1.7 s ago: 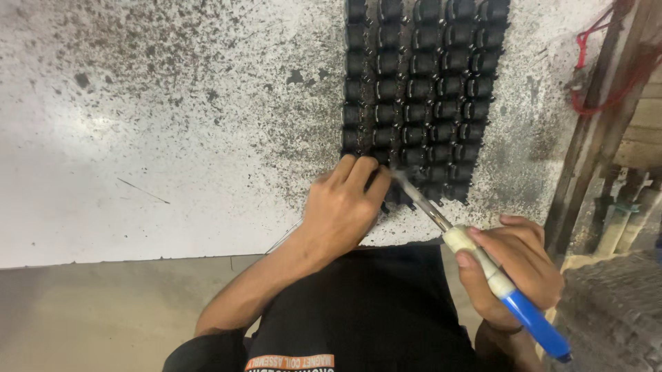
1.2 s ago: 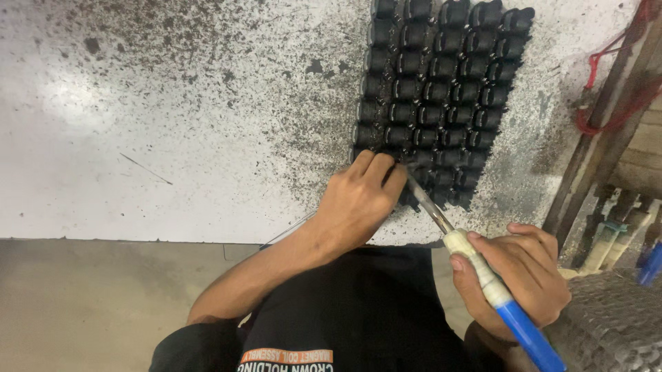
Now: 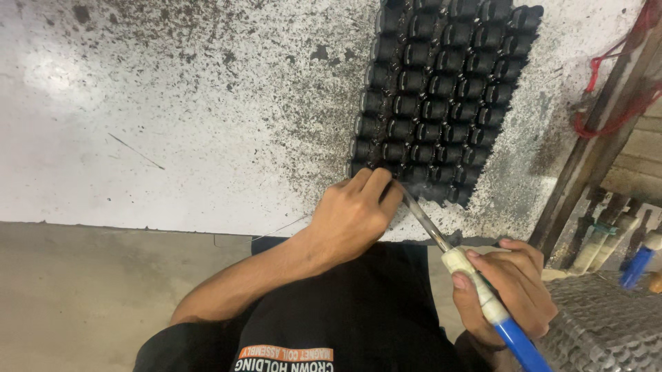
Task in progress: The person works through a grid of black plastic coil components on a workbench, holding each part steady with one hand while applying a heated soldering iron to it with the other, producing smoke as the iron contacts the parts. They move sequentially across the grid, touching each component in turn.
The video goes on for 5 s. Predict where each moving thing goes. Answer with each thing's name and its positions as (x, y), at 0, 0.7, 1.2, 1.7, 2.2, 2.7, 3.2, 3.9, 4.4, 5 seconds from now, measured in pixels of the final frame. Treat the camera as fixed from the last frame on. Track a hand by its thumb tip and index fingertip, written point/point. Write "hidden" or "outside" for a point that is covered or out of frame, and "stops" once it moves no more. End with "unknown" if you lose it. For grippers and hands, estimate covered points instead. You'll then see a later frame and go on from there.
soldering iron with blue and cream handle: (472, 279) (475, 294) (467, 296) (465, 294) (463, 296) (452, 293) (429, 293) (473, 275) (453, 266) (443, 269)
thin solder wire: (298, 220) (278, 236) (290, 229) (292, 229) (298, 231) (252, 238) (260, 231) (333, 212) (258, 223) (259, 222)
left hand: (384, 207)/(390, 189) (359, 223)/(376, 199) (369, 229)/(379, 209) (369, 229)/(379, 209) (379, 224)/(391, 204) (331, 224)/(345, 207) (339, 226)/(349, 208) (321, 222)/(329, 203) (345, 205)/(350, 184) (348, 201)/(352, 185)
right hand: (459, 265)/(474, 254) (469, 289)/(478, 268) (458, 290)/(471, 272) (457, 285)/(467, 274) (452, 288)/(465, 278) (446, 291)/(456, 271) (427, 288)/(438, 277) (467, 270)/(472, 250) (445, 262)/(458, 245) (442, 266)/(456, 252)

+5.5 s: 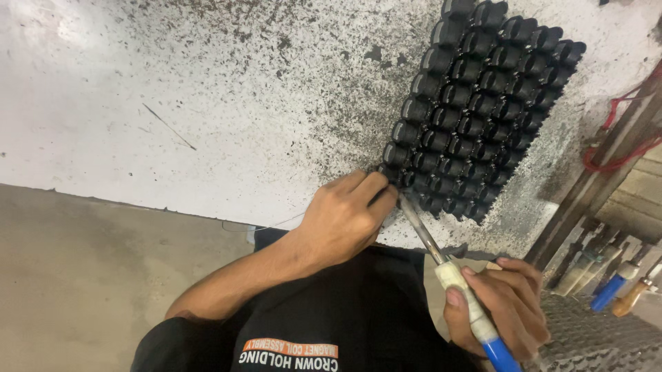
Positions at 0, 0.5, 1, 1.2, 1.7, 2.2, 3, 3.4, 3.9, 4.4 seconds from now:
soldering iron with blue and cream handle: (458, 286) (490, 271) (485, 261) (483, 265) (490, 261) (506, 257) (506, 239) (499, 239) (525, 240) (516, 213)
thin solder wire: (292, 218) (377, 210) (290, 209) (288, 208) (296, 207) (289, 215) (297, 196) hidden hidden hidden
left hand: (381, 208)/(387, 196) (357, 205)/(373, 185) (385, 185)/(390, 172) (379, 188)/(387, 172) (392, 185)/(395, 172) (380, 193)/(394, 172) (389, 162)/(401, 142) (400, 159)/(407, 148) (395, 155)/(403, 141) (394, 129)/(405, 119)
right hand: (457, 280)/(468, 272) (490, 271)/(500, 251) (480, 256)/(492, 241) (483, 260)/(494, 245) (486, 250)/(496, 240) (503, 253)/(511, 246) (503, 237)/(514, 222) (490, 231)/(508, 214) (522, 228)/(535, 213) (519, 213)/(535, 197)

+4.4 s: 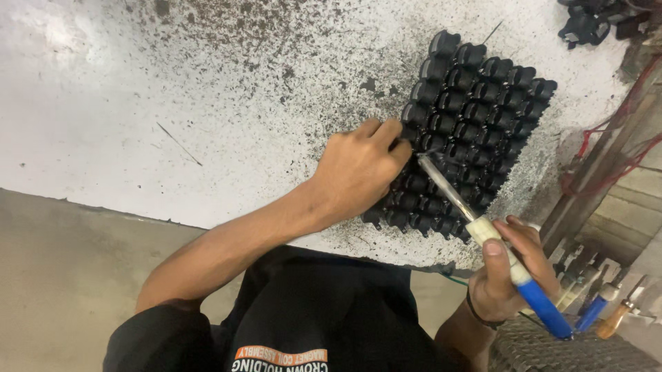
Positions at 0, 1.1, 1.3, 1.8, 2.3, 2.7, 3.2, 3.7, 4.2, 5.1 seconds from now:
soldering iron with blue and cream handle: (492, 242) (516, 229) (506, 219) (504, 215) (504, 213) (505, 213) (516, 193) (517, 191) (516, 190) (530, 160)
left hand: (383, 161)/(393, 152) (435, 167)/(424, 160) (460, 108)/(453, 100) (406, 138)/(406, 132) (408, 147)/(409, 139) (408, 134)/(413, 127) (415, 87)/(432, 79) (414, 115)/(420, 112) (414, 111)/(417, 109) (416, 87)/(424, 78)
right hand: (495, 242)/(509, 227) (511, 223)/(520, 209) (508, 219)/(514, 205) (497, 212)/(514, 197) (496, 210)/(511, 196) (494, 209)/(514, 194) (515, 195)/(523, 181) (509, 185)/(525, 172) (504, 179)/(521, 165) (531, 158)/(542, 143)

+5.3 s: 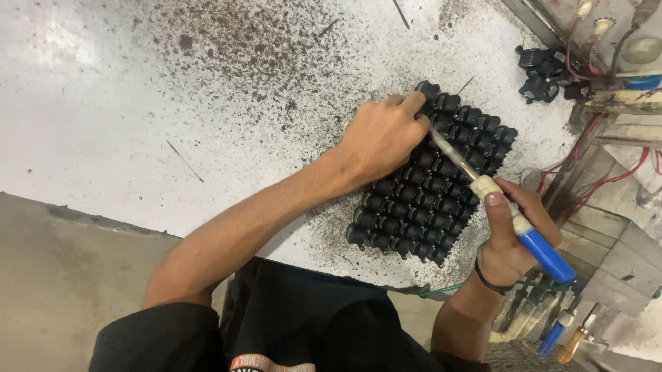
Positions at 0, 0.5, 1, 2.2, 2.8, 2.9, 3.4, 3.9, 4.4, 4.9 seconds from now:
soldering iron with blue and cream handle: (495, 199) (498, 196) (498, 196) (509, 180) (511, 180) (511, 177) (524, 192) (535, 357) (533, 357) (556, 320)
thin solder wire: hidden hidden hidden hidden hidden hidden (287, 226) (329, 272) (411, 320) (410, 299)
left hand: (408, 132)/(409, 129) (413, 130)/(414, 128) (408, 130)/(412, 126) (418, 112)/(423, 107) (422, 113)/(434, 101) (422, 111)/(433, 101) (400, 92)/(418, 83) (427, 151)/(460, 149) (407, 316)/(414, 318) (405, 297)/(409, 296)
right hand: (493, 193)/(501, 186) (492, 187)/(502, 180) (487, 187)/(501, 179) (502, 172)/(516, 164) (502, 172)/(516, 161) (501, 169)/(517, 161) (529, 188)/(537, 178) (528, 361)/(543, 361) outside/(547, 355) (527, 323)/(529, 327)

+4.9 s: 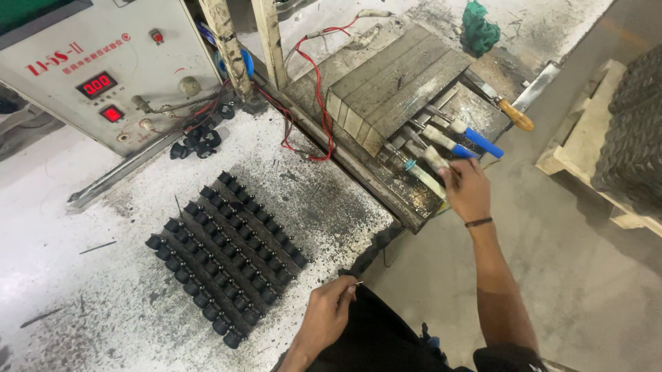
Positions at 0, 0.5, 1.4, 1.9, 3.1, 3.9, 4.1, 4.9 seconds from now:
soldering iron with cream handle: (433, 158) (341, 246) (332, 311) (326, 314) (326, 308) (326, 279) (316, 298) (310, 301)
thin solder wire: (357, 284) (309, 327) outside outside outside (209, 344) hidden hidden
left hand: (351, 289)/(354, 284) (348, 273)/(352, 266) (234, 353)/(225, 335) (247, 346)/(238, 331) (247, 345)/(236, 332) (213, 354)/(195, 345) (229, 337)/(218, 319) (233, 328)/(228, 315)
right hand: (441, 165)/(450, 163) (361, 252)/(357, 241) (334, 313)/(323, 296) (331, 317)/(319, 302) (333, 309)/(323, 296) (336, 279)/(324, 269) (326, 300)/(316, 285) (317, 301)/(307, 290)

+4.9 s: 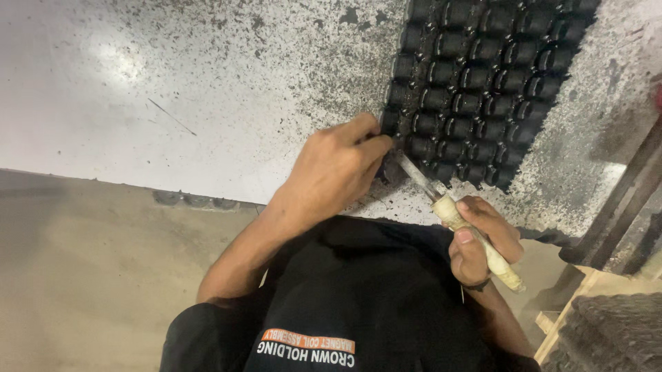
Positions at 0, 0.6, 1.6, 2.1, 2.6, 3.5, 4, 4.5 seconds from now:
soldering iron with cream handle: (456, 220) (457, 220) (514, 214) (472, 198) (470, 196) (477, 197) (505, 193) (484, 177)
left hand: (379, 158)/(389, 142) (378, 158)/(386, 144) (367, 168)/(387, 143) (382, 139)/(390, 121) (383, 131)/(395, 117) (380, 131)/(391, 119) (387, 126)/(393, 114) (381, 104)/(401, 88)
right hand: (464, 230)/(464, 208) (467, 234)/(469, 210) (527, 232)/(523, 207) (483, 213)/(484, 189) (480, 211)/(480, 189) (487, 209)/(489, 183) (522, 209)/(520, 185) (500, 184)/(504, 169)

